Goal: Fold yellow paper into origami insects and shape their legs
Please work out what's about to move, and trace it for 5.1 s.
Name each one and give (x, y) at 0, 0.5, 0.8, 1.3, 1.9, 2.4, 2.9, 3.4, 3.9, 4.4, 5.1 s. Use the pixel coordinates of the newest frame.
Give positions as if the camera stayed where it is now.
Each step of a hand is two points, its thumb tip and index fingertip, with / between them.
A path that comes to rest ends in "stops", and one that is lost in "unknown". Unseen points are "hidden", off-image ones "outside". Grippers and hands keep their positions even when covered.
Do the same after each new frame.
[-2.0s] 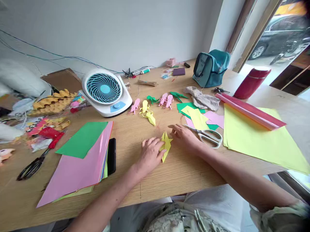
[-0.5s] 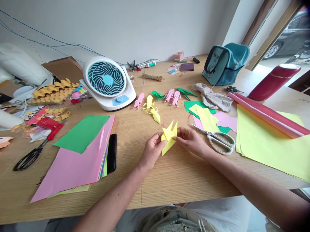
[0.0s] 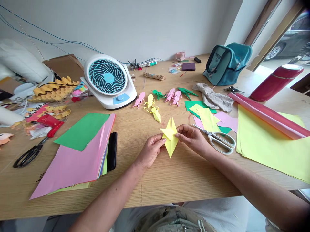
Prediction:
partly folded yellow origami paper: (170, 137) (169, 139) (168, 137) (169, 137) (166, 140) (166, 140) (168, 138) (165, 138) (166, 142) stops
left hand: (169, 139)/(174, 137) (169, 138)/(172, 138) (171, 139)/(167, 143) (171, 140)/(167, 143) (169, 138)/(163, 144) (171, 140)/(169, 141) (173, 144)/(170, 140) (167, 139)/(165, 142) (168, 142)/(167, 147) (165, 147)/(164, 150) (172, 146)/(168, 150)
right hand: (175, 135)/(176, 135) (174, 138)/(177, 135) (171, 143)/(173, 138) (171, 138)/(174, 138) (171, 142)/(173, 140) (171, 143)/(172, 138) (174, 138)/(174, 133) (176, 142)/(169, 138) (176, 144)/(172, 145) (173, 141)/(174, 141) (171, 140)/(175, 139)

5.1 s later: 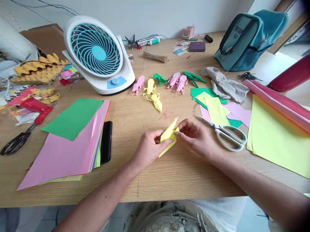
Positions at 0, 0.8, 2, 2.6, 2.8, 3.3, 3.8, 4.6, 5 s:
left hand: (174, 140)/(168, 144) (175, 140)/(173, 140) (173, 140)/(171, 142) (174, 139)/(171, 142) (174, 140)/(171, 142) (172, 142)/(170, 143) (174, 139)/(171, 142) (174, 140)/(169, 141) (173, 140)/(170, 139)
right hand: (174, 134)/(178, 132) (173, 135)/(176, 128) (174, 134)/(177, 128) (171, 139)/(175, 132) (171, 139)/(175, 131) (174, 140)/(177, 130) (173, 140)/(176, 132) (174, 137)/(178, 129) (177, 132)/(179, 125)

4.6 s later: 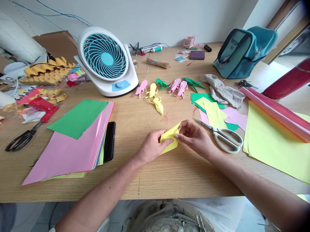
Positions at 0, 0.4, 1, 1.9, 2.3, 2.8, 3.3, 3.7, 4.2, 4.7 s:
left hand: (175, 140)/(170, 142) (174, 140)/(171, 140) (175, 139)/(169, 142) (172, 136)/(168, 141) (170, 136)/(169, 139) (173, 137)/(168, 142) (173, 138)/(169, 141) (172, 137)/(164, 143) (169, 136)/(165, 142) (165, 135)/(164, 141)
right hand: (174, 137)/(179, 131) (178, 133)/(179, 127) (171, 139)/(178, 139) (178, 132)/(177, 132) stops

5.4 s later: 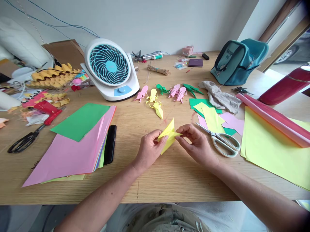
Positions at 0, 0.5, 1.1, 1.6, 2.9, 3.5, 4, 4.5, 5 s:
left hand: (167, 137)/(162, 144) (166, 137)/(162, 145) (166, 137)/(164, 144) (165, 137)/(163, 143) (166, 135)/(165, 140) (168, 139)/(165, 140) (169, 141)/(174, 135) (169, 142)/(174, 138) (169, 143)/(176, 140)
right hand: (176, 138)/(178, 134) (177, 136)/(180, 136) (177, 135)/(179, 134) (177, 136)/(179, 133) (178, 136)/(178, 135) (174, 139)/(174, 132) (174, 143)/(172, 138) stops

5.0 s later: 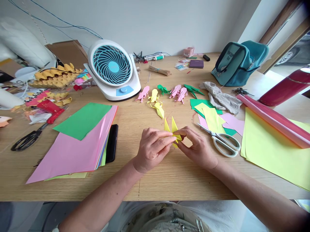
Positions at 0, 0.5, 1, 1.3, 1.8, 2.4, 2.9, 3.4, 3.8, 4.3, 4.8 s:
left hand: (170, 142)/(177, 139) (171, 143)/(177, 142) (171, 143)/(176, 142) (170, 143)/(176, 143) (171, 144)/(174, 145) (170, 146)/(175, 147) (170, 144)/(174, 145) (166, 139)/(168, 142) (166, 140)/(168, 144) (168, 140)/(169, 141) (166, 139)/(169, 140)

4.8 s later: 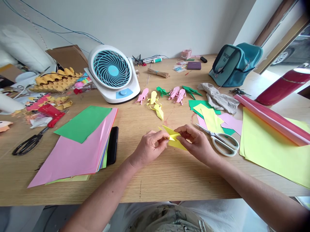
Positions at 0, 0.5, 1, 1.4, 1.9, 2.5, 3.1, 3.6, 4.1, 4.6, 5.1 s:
right hand: (179, 138)/(175, 135) (178, 139)/(171, 137) (178, 138)/(173, 138) (177, 135)/(176, 136) (177, 139)/(175, 132) (175, 140)/(175, 132) (174, 142)/(173, 140) (174, 141)/(175, 142) (171, 143)/(177, 143) (170, 143)/(172, 143) (170, 143)/(174, 143)

